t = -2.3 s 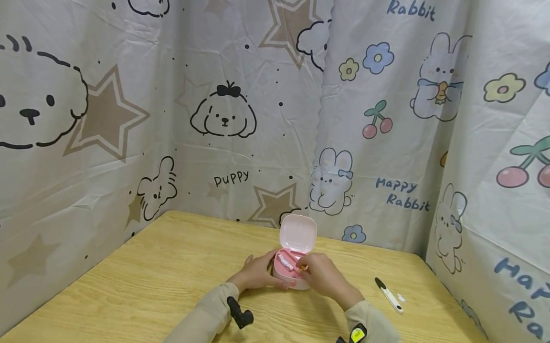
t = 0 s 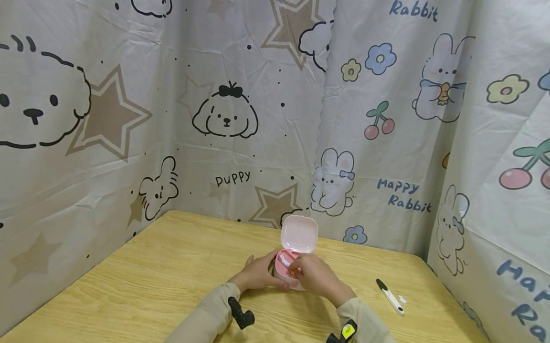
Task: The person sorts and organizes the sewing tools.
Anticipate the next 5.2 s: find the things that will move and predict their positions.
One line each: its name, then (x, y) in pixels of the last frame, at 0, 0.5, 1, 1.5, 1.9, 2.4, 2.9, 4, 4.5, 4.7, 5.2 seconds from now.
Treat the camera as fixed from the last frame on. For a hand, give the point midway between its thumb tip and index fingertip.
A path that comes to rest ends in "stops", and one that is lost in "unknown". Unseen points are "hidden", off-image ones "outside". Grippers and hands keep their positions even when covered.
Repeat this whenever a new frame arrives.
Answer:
right hand: (291, 270) (291, 270) (291, 270) (293, 270) (297, 265) (320, 255) (346, 252) (380, 283) (381, 289) stops

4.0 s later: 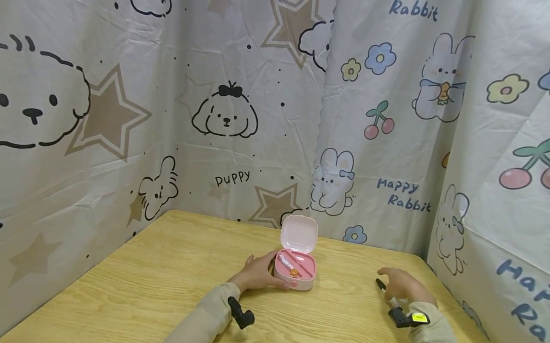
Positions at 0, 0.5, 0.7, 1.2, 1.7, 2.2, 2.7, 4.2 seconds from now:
black and white thread snips: (388, 294) (387, 293) (387, 293) (387, 293) (386, 292) (385, 287) (379, 277) (322, 261)
right hand: (380, 283) (381, 289) (381, 289) (381, 288) (381, 286) (380, 278) (372, 270) (316, 256)

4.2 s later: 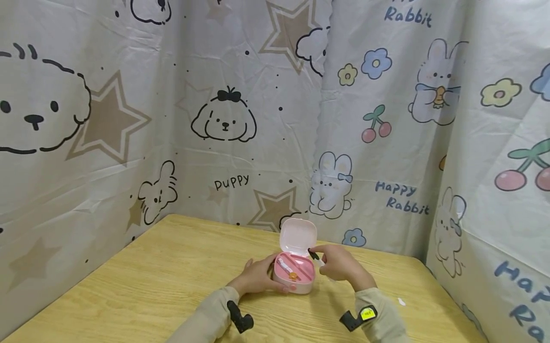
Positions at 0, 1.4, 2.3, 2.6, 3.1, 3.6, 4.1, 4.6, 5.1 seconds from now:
black and white thread snips: (321, 263) (293, 263) stops
right hand: (314, 258) (292, 258) (290, 260) (290, 261) (289, 261) (289, 261) (289, 261) (289, 260) (299, 256)

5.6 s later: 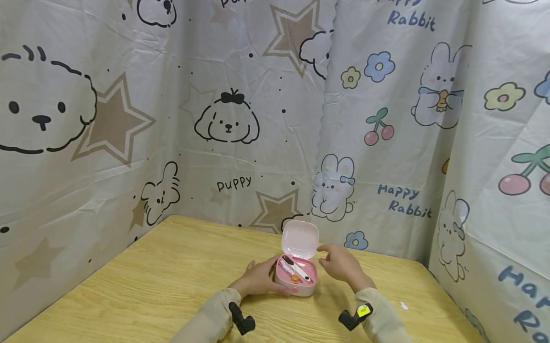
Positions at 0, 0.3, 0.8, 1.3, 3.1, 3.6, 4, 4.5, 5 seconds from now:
small white needle threader: (404, 306) hidden hidden hidden hidden (401, 295) (399, 294) (391, 287) (384, 280)
right hand: (317, 254) (332, 256) (362, 263) (384, 277) unknown

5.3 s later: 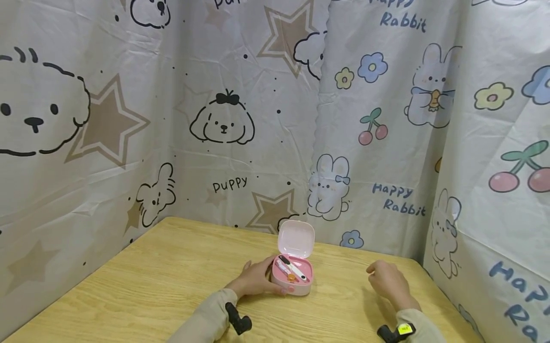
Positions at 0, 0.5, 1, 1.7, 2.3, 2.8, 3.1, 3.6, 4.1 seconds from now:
right hand: (368, 272) (348, 263) (329, 260) (303, 259) (295, 259) stops

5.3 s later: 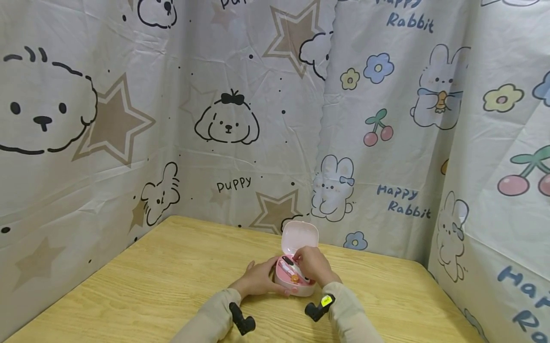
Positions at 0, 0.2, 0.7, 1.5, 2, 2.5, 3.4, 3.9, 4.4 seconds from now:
left hand: (286, 270) (286, 270) (284, 266) (275, 225) (281, 221) (286, 221) (285, 223) (286, 223) (288, 226)
right hand: (297, 260) (297, 258) (306, 248) (330, 234) (321, 228) stops

